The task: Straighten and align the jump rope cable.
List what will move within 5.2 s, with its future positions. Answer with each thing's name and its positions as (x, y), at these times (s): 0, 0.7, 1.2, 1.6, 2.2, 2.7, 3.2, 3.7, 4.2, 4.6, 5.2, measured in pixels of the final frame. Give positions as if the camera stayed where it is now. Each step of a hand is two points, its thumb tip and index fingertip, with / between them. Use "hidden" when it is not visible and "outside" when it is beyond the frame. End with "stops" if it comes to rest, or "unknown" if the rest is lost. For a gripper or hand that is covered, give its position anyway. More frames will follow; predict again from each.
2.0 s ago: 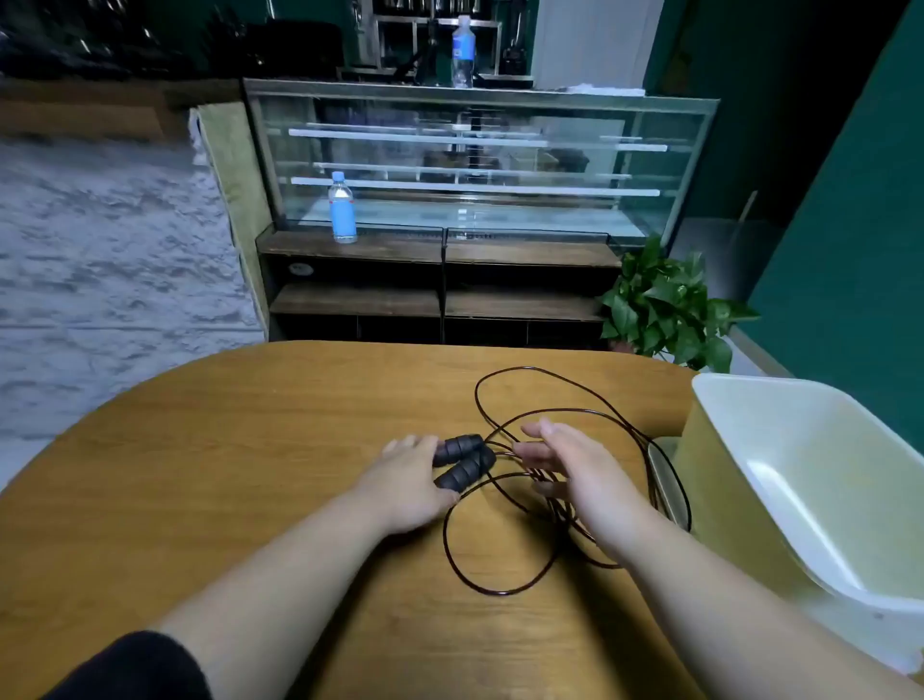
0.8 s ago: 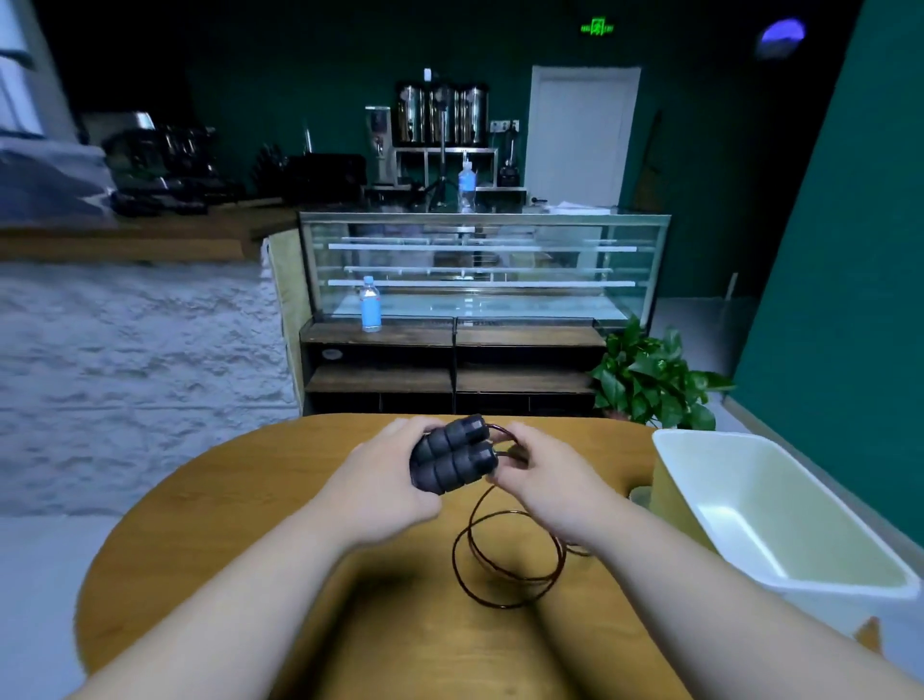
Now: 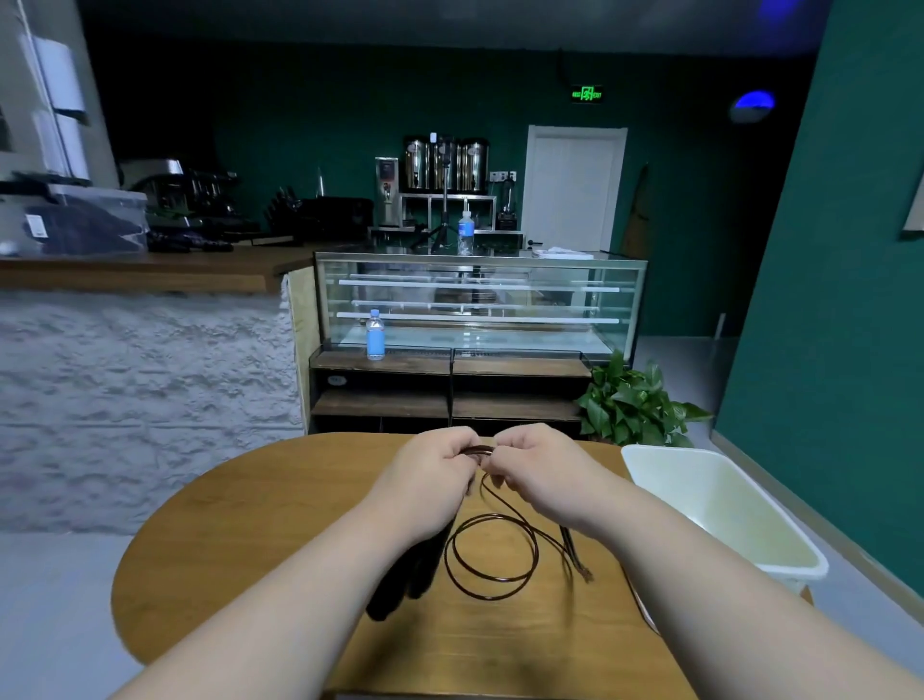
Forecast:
black jump rope with foam handles: (433, 556) (447, 559) (443, 546) (456, 574) (443, 566) (458, 588) (444, 598) (434, 591) (485, 642) (478, 653) (441, 605)
left hand: (470, 462)/(484, 476) (462, 455)/(480, 474) (411, 419)/(416, 428) (485, 426)/(491, 439) (416, 383)/(432, 404) (482, 431)/(490, 445) (482, 426)/(491, 446) (451, 384)/(463, 402) (506, 404)/(520, 422) (530, 388)/(550, 402) (460, 354)/(471, 359)
right hand: (484, 461)/(496, 482) (498, 416)/(525, 464) (521, 436)/(539, 482) (480, 432)/(499, 481) (492, 457)/(515, 499) (476, 447)/(491, 496) (484, 454)/(503, 502) (501, 461)/(519, 509) (517, 444)/(541, 503) (564, 429)/(587, 500) (550, 452)/(572, 510)

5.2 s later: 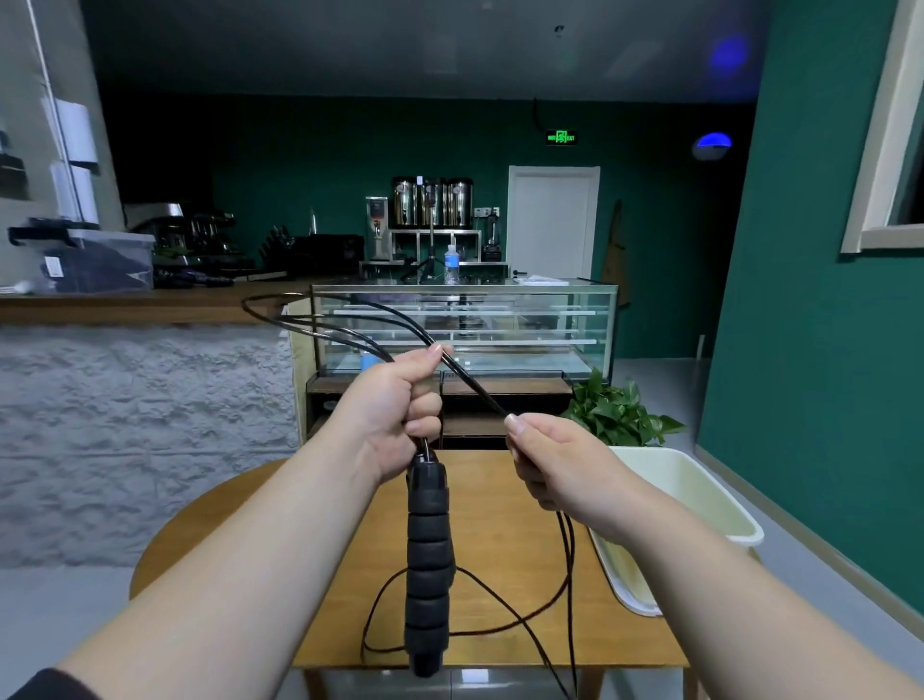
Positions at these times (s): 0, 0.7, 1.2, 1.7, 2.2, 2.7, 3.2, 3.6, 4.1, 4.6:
black jump rope with foam handles: (429, 534) (411, 529) (443, 532) (420, 502) (323, 529) (341, 542) (430, 554) (474, 520) (488, 515) (469, 494)
left hand: (440, 351)/(448, 353) (427, 356)/(438, 363) (458, 338)/(467, 356) (424, 273)/(436, 297) (419, 313)/(441, 422) (416, 399)/(427, 411) (497, 358)/(485, 392) (458, 375)/(471, 407) (514, 542)/(509, 492) (491, 511)/(495, 485)
right hand: (507, 418)/(525, 459) (499, 423)/(516, 463) (485, 384)/(490, 428) (500, 336)/(498, 376) (523, 421)/(531, 461) (540, 402)/(538, 410) (478, 404)/(477, 462) (490, 420)/(521, 454) (516, 386)/(544, 420) (531, 394)/(518, 434)

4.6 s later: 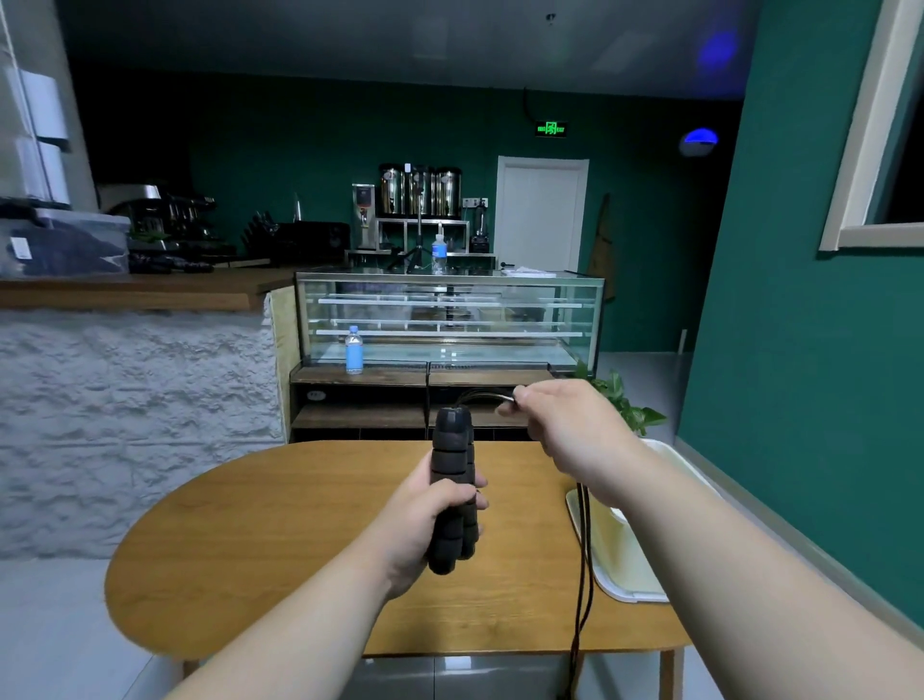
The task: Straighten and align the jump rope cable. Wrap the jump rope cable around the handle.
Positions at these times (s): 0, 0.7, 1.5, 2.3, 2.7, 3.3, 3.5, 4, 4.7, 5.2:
black jump rope with foam handles: (455, 483) (472, 492) (451, 507) (457, 518) (445, 519) (492, 566) (497, 574) (480, 521) (491, 524) (483, 507)
left hand: (476, 501)/(481, 475) (476, 478)/(492, 479) (454, 511)/(467, 511) (473, 535)/(475, 528) (458, 537)/(459, 532) (480, 592)/(499, 584) (472, 600)/(493, 589) (467, 551)/(483, 530) (462, 515)/(492, 530) (455, 511)/(462, 518)
right hand: (518, 384)/(504, 424) (459, 526)/(489, 458) (442, 540)/(460, 502) (479, 568)/(462, 543) (495, 544)/(520, 557) (469, 517)/(480, 518) (479, 536)/(486, 536) (470, 534)/(478, 531) (485, 514)/(472, 528) (489, 537)/(482, 533)

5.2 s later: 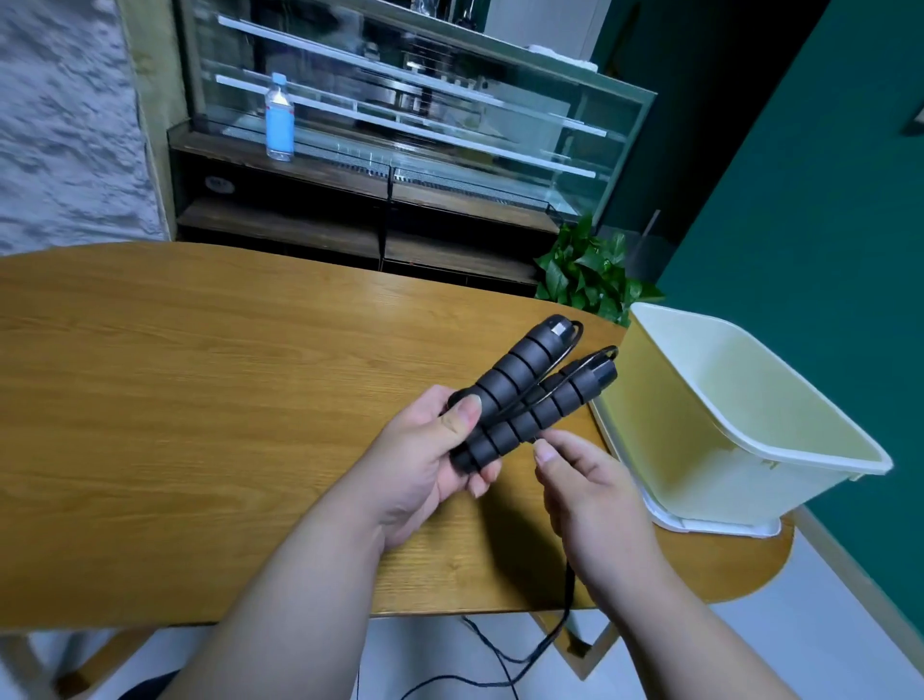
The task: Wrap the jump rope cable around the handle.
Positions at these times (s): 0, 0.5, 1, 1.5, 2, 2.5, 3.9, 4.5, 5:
black jump rope with foam handles: (528, 397) (502, 399) (506, 443) (533, 516) (495, 397) (481, 403) (534, 484) (456, 361) (454, 384)
left hand: (482, 401)/(486, 411) (475, 402)/(453, 404) (498, 450)/(490, 426) (489, 467)/(498, 450) (448, 377)/(447, 387) (439, 384)/(439, 392) (494, 437)/(495, 428) (394, 365)/(421, 364) (413, 368)/(410, 367)
right hand: (530, 448)/(515, 439) (509, 468)/(525, 507) (503, 458)/(532, 486) (509, 432)/(547, 454) (505, 434)/(516, 473) (499, 440)/(501, 468) (559, 432)/(561, 463) (528, 427)/(528, 466) (518, 451)/(554, 475)

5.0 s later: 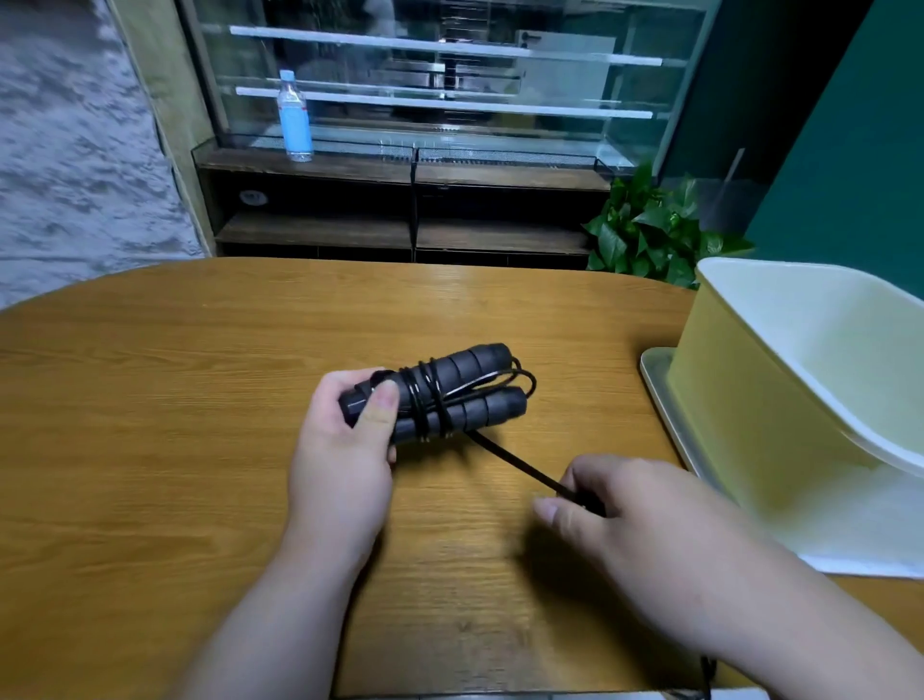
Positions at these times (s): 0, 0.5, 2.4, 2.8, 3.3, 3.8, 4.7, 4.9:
black jump rope with foam handles: (437, 397) (521, 485) (495, 437) (539, 530) (568, 566) (515, 447) (444, 409) (448, 417)
left hand: (389, 379)/(388, 377) (488, 462)/(494, 439) (457, 412)/(451, 410) (510, 487)/(514, 470) (492, 473)/(510, 470) (429, 408)/(462, 408) (393, 386)/(387, 387) (404, 390)/(399, 394)
right hand: (523, 485)/(580, 515) (559, 461)/(586, 482) (498, 507)/(543, 525) (543, 486)/(597, 503) (590, 480)/(638, 497) (553, 436)/(573, 512) (590, 466)/(636, 505) (592, 462)/(635, 496)

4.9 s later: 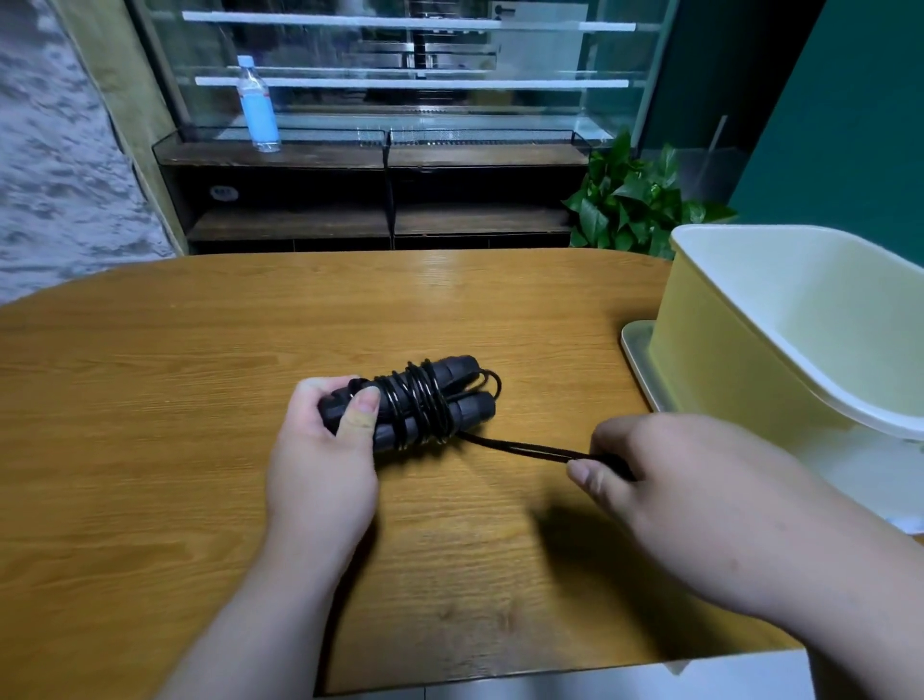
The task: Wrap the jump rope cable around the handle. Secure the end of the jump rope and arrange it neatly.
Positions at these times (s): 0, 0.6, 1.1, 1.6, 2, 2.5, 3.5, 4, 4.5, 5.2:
black jump rope with foam handles: (413, 406) (507, 503) (453, 397) (407, 384) (439, 389) (487, 455) (514, 507) (521, 530) (512, 548) (464, 507)
left hand: (369, 381)/(364, 385) (436, 447)/(452, 435) (354, 379)/(398, 401) (323, 382)/(349, 399) (384, 390)/(378, 380) (433, 409)/(431, 413) (442, 440)/(456, 436) (486, 477)/(488, 415) (556, 581)/(554, 514) (495, 477)/(503, 471)
right hand: (559, 443)/(606, 474) (575, 391)/(599, 428) (546, 408)/(554, 463) (514, 434)/(530, 459) (501, 438)/(517, 327) (561, 419)/(553, 368) (548, 454)/(520, 461) (525, 482)/(515, 490) (502, 494)/(515, 503) (587, 401)/(570, 403)

